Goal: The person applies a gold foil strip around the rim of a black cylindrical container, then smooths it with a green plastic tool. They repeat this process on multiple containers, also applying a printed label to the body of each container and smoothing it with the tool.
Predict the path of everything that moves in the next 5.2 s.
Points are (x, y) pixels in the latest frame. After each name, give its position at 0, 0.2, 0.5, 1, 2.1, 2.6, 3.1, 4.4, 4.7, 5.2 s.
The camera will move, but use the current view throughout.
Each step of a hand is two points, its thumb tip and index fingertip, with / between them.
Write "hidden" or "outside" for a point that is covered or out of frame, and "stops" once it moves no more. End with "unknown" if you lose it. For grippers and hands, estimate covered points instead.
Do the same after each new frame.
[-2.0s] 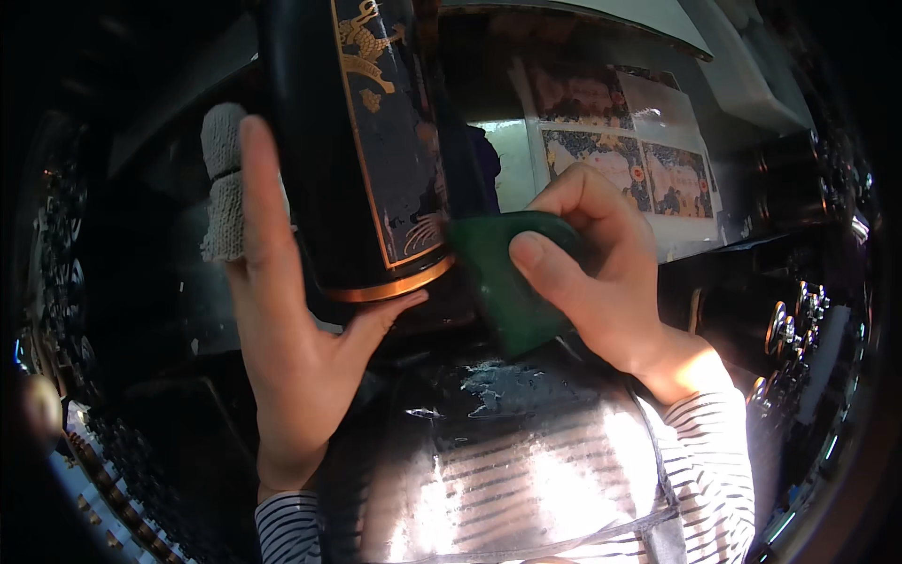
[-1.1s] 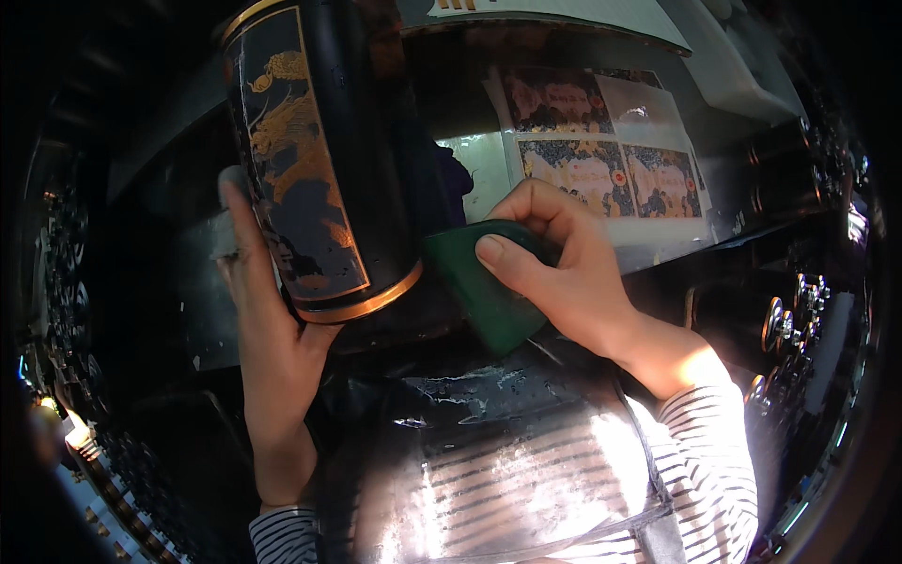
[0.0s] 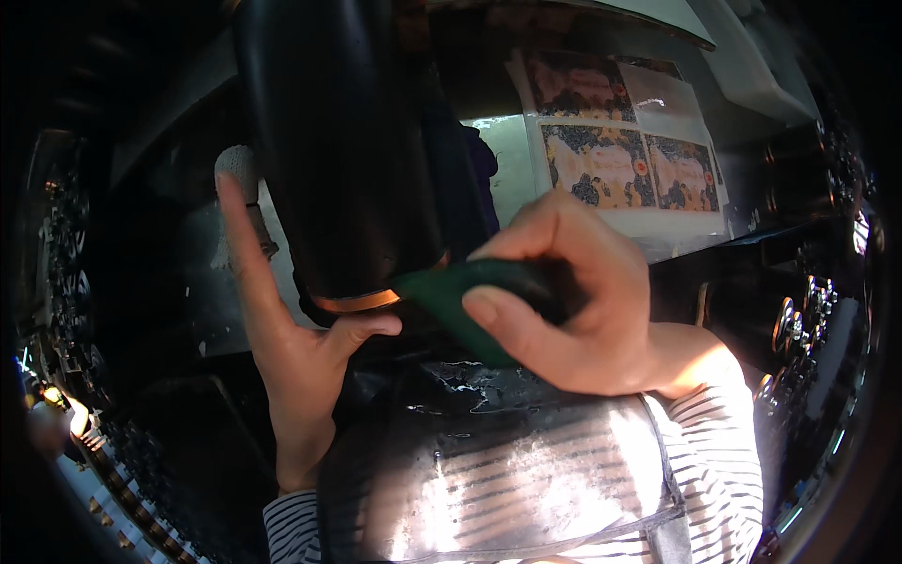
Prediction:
black bottle with gold bands: (345, 141) (332, 135) (321, 138) hidden hidden hidden hidden hidden hidden hidden
black cylindrical bottle: hidden hidden hidden hidden outside hidden (316, 159) (342, 139) stops
green plastic squeegee: (472, 303) (463, 353) (571, 59) hidden (765, 37) (663, 22) (570, 329) (734, 121) hidden (522, 55)
printed dragon label: (579, 87) (579, 87) (579, 87) (579, 87) (579, 87) (579, 87) (579, 87) (650, 38) (845, 246) (355, 155)
left hand: (408, 323)/(229, 188) (318, 347)/(192, 218) (154, 191)/(236, 128) (256, 98)/(249, 66) unknown
right hand: (478, 305)/(496, 261) (460, 348)/(485, 293) (585, 17)/(576, 11) (191, 222)/(269, 100) unknown

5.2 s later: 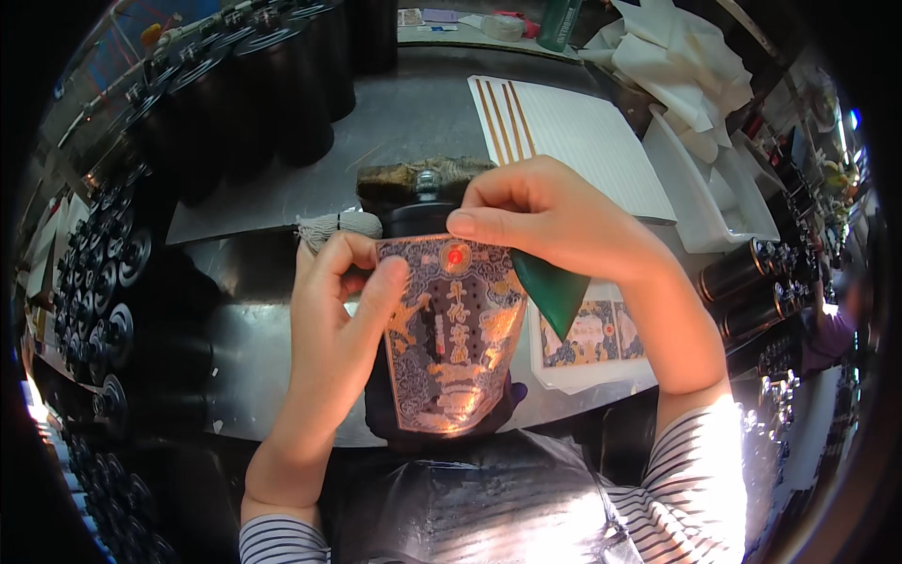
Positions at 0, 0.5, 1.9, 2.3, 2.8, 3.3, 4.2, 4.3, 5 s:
green plastic squeegee: (552, 292) (541, 308) (539, 439) (547, 394) (519, 386) (526, 388) (541, 388) (534, 386) (537, 403)
printed dragon label: (451, 333) (443, 327) (436, 312) (437, 313) (434, 320) (436, 318) (437, 322) (441, 323) (462, 313)
left hand: (391, 262)/(386, 262) (381, 247)/(377, 265) (404, 402)/(387, 405) (364, 360)/(361, 327) (367, 214)/(384, 204) (362, 242)/(367, 211) (386, 369)/(352, 235) (399, 327)/(370, 222) (460, 419)/(381, 300)
right hand: (461, 233)/(479, 242) (477, 231)/(489, 241) (495, 375)/(500, 382) (515, 325)/(520, 320) (458, 340)/(496, 214) (470, 351)/(500, 221) (489, 397)/(492, 226) (473, 392)/(484, 223) (490, 402)/(488, 251)

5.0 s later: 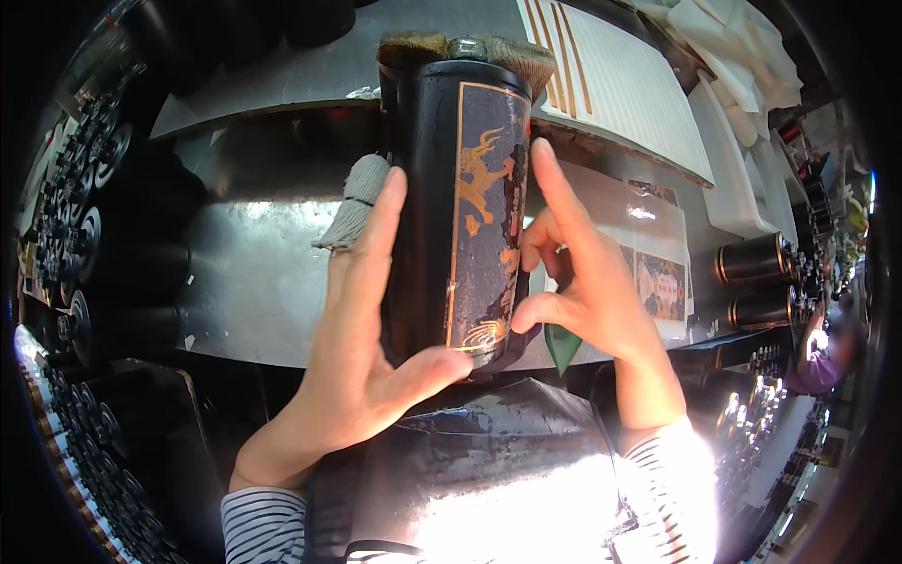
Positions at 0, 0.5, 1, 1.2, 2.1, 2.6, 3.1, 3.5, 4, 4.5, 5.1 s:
black cylindrical bottle: (454, 214) (458, 215) (463, 213) (455, 219) (456, 213) (463, 212) (448, 210) (440, 212) (434, 214) (432, 209) (453, 211)
green plastic squeegee: (562, 345) (558, 354) (559, 347) (549, 364) (513, 34) (455, 392) (438, 290) (425, 210) (478, 63) (484, 371) (565, 74)
printed dragon label: (488, 219) (476, 218) (473, 213) (467, 220) (484, 213) (486, 215) (451, 211) (438, 212) (427, 213) (423, 215) (452, 215)
left hand: (472, 354)/(387, 189) (404, 258)/(389, 176) (427, 377)/(371, 196) (448, 336)/(377, 194) (420, 360)/(376, 230) (408, 364)/(361, 240) (451, 344)/(374, 209) (436, 326)/(355, 214) (430, 333)/(374, 247) (420, 337)/(373, 242) (428, 341)/(381, 226)
right hand: (503, 335)/(528, 150) (496, 339)/(518, 149) (500, 343)/(537, 146) (487, 351)/(530, 154) (480, 137)/(486, 91) (486, 235)/(501, 214) (489, 290)/(498, 270) (480, 259)/(494, 229) (508, 156)/(523, 118) (521, 339)/(527, 321) (556, 138)/(561, 97)

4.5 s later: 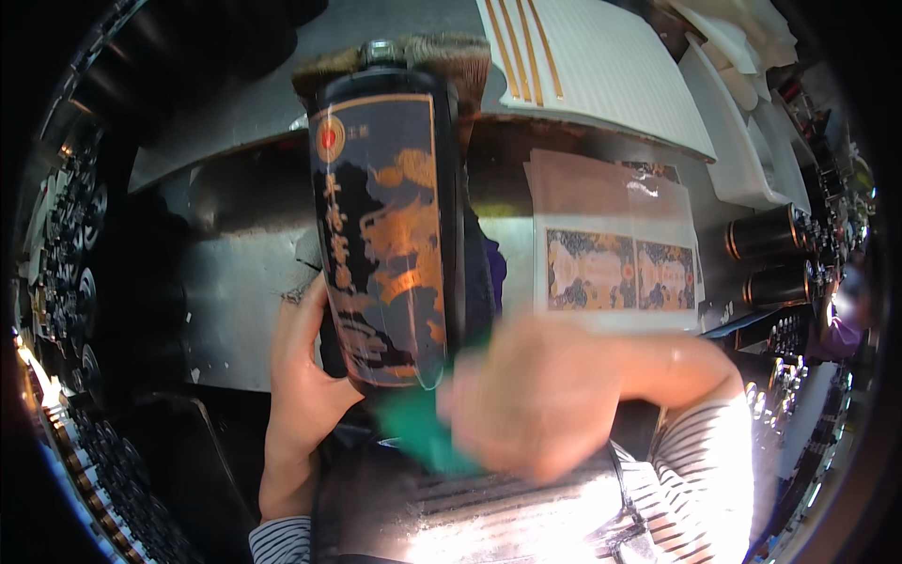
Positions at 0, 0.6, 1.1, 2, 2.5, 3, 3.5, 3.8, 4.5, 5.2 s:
black cylindrical bottle: (389, 233) (401, 238) (393, 242) (400, 240) (396, 244) (395, 247) (380, 242) (404, 244) stops
green plastic squeegee: (426, 420) (483, 66) (427, 434) (369, 104) (480, 174) (429, 419) (607, 212) (620, 225) (669, 282) (585, 188)
printed dragon label: (381, 240) (402, 241) (409, 246) (400, 245) (395, 244) (395, 247) (382, 243) (414, 255) stops
gold foil strip: (545, 44) (545, 44) (545, 44) (545, 44) (545, 44) (545, 44) (545, 44) (579, 20) (681, 236) (375, 22)
left hand: (396, 362)/(339, 271) (402, 367)/(335, 260) (411, 359)/(318, 253) (411, 367)/(335, 240) (425, 409)/(318, 255) (374, 473)/(321, 326) (390, 369)/(332, 261) (237, 332)/(202, 249) (564, 231)/(550, 307) (321, 109)/(315, 134)
right hand: (470, 381)/(470, 367) (484, 148)/(480, 96) (456, 348)/(453, 337) (402, 178)/(390, 134) (503, 209)/(520, 186) (454, 458)/(452, 465) (591, 132)/(590, 128) (570, 139)/(572, 105) (576, 176)/(516, 151) (467, 108)/(488, 112)

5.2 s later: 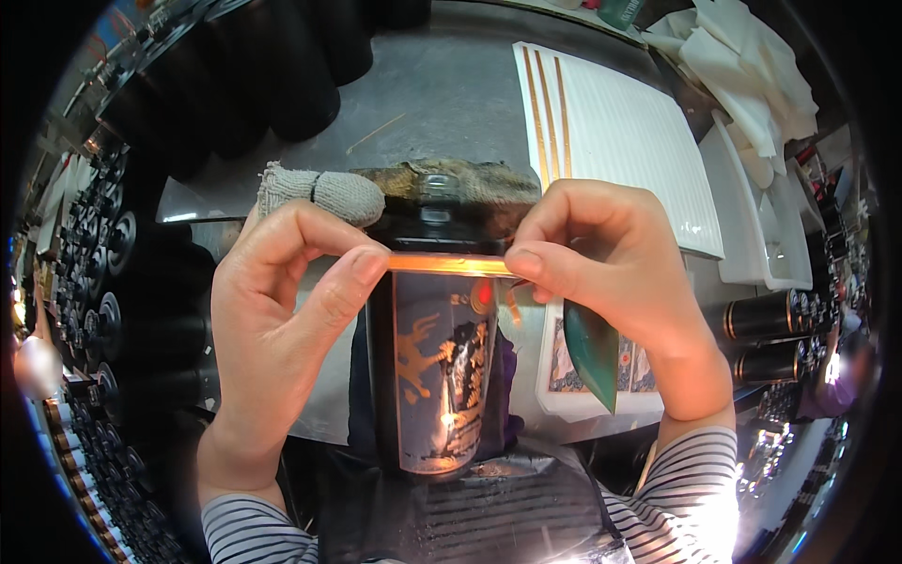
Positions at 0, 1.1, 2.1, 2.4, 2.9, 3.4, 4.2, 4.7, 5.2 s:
green plastic squeegee: (592, 350) (569, 331) (576, 333) (577, 334) (599, 326) (603, 332) (617, 325) (614, 334) (610, 335)
printed dragon label: (444, 369) (444, 369) (448, 371) (460, 368) (466, 375) (444, 358) (441, 443) (386, 352) (389, 322)
gold foil strip: (458, 264) (439, 259) (437, 259) (464, 256) (530, 255) (478, 249) (522, 249) (464, 247) (466, 241)
left hand: (380, 254)/(370, 267) (379, 247)/(359, 249) (367, 230)/(372, 191) (453, 356)/(423, 244) (427, 339)/(489, 276) (430, 357)/(387, 239) (442, 349)/(475, 256) (428, 359)/(365, 236) (481, 385)/(371, 221)
right hand: (509, 265)/(525, 263) (491, 267)/(523, 261) (493, 255)/(531, 264) (490, 256)/(527, 265) (542, 205)/(536, 252) (535, 240)/(540, 257) (563, 231)/(565, 256) (550, 245)/(560, 256) (553, 244)/(558, 253)

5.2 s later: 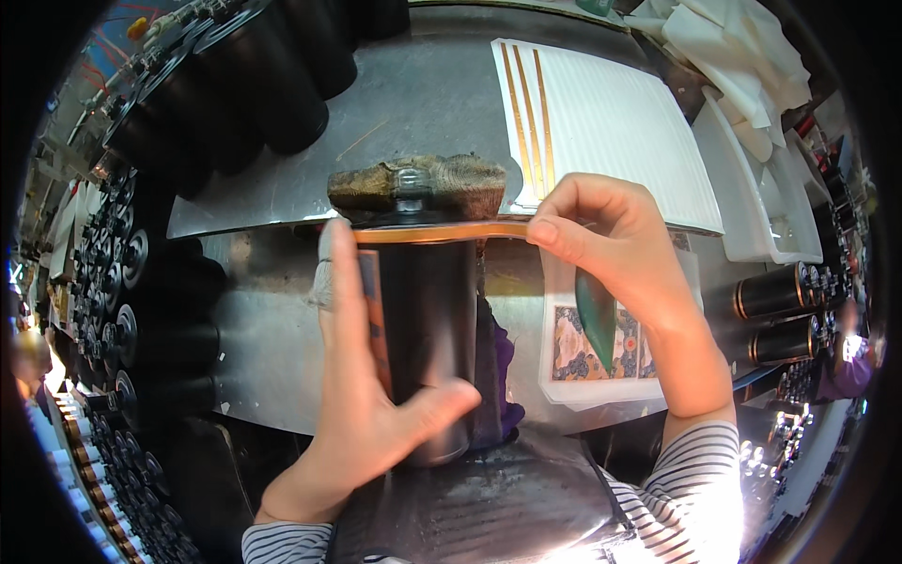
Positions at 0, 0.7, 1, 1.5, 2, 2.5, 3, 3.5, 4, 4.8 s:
black cylindrical bottle: (419, 336) (415, 338) (429, 338) (415, 337) (430, 335) (411, 337) (405, 338) (407, 337) (418, 333) (418, 356)
green plastic squeegee: (595, 316) (573, 320) (564, 323) (544, 330) (540, 329) (525, 418) (493, 367) (503, 355) (556, 320) (605, 284)
printed dragon label: (374, 313) hidden hidden hidden hidden (467, 326) (453, 360) (449, 351) (463, 346) (458, 355)
gold foil strip: (440, 233) (426, 231) (447, 236) (414, 235) (448, 240) (409, 233) (399, 239) (409, 240) (425, 241) (459, 233)
left hand: (455, 366)/(351, 221) (445, 372)/(354, 227) (414, 331)/(405, 234) (434, 340)/(350, 226) (404, 325)/(432, 248) (451, 369)/(346, 226) (362, 229)/(380, 215) (385, 226)/(389, 227) (391, 229)/(396, 229) (398, 306)/(431, 242)
right hand: (527, 229)/(536, 239) (511, 224)/(518, 241) (503, 230)/(508, 240) (475, 233)/(487, 242) (476, 237)/(487, 242) (501, 320)/(478, 260) (464, 321)/(430, 220) (469, 317)/(445, 212) (456, 354)/(457, 228) (622, 237)/(589, 233)

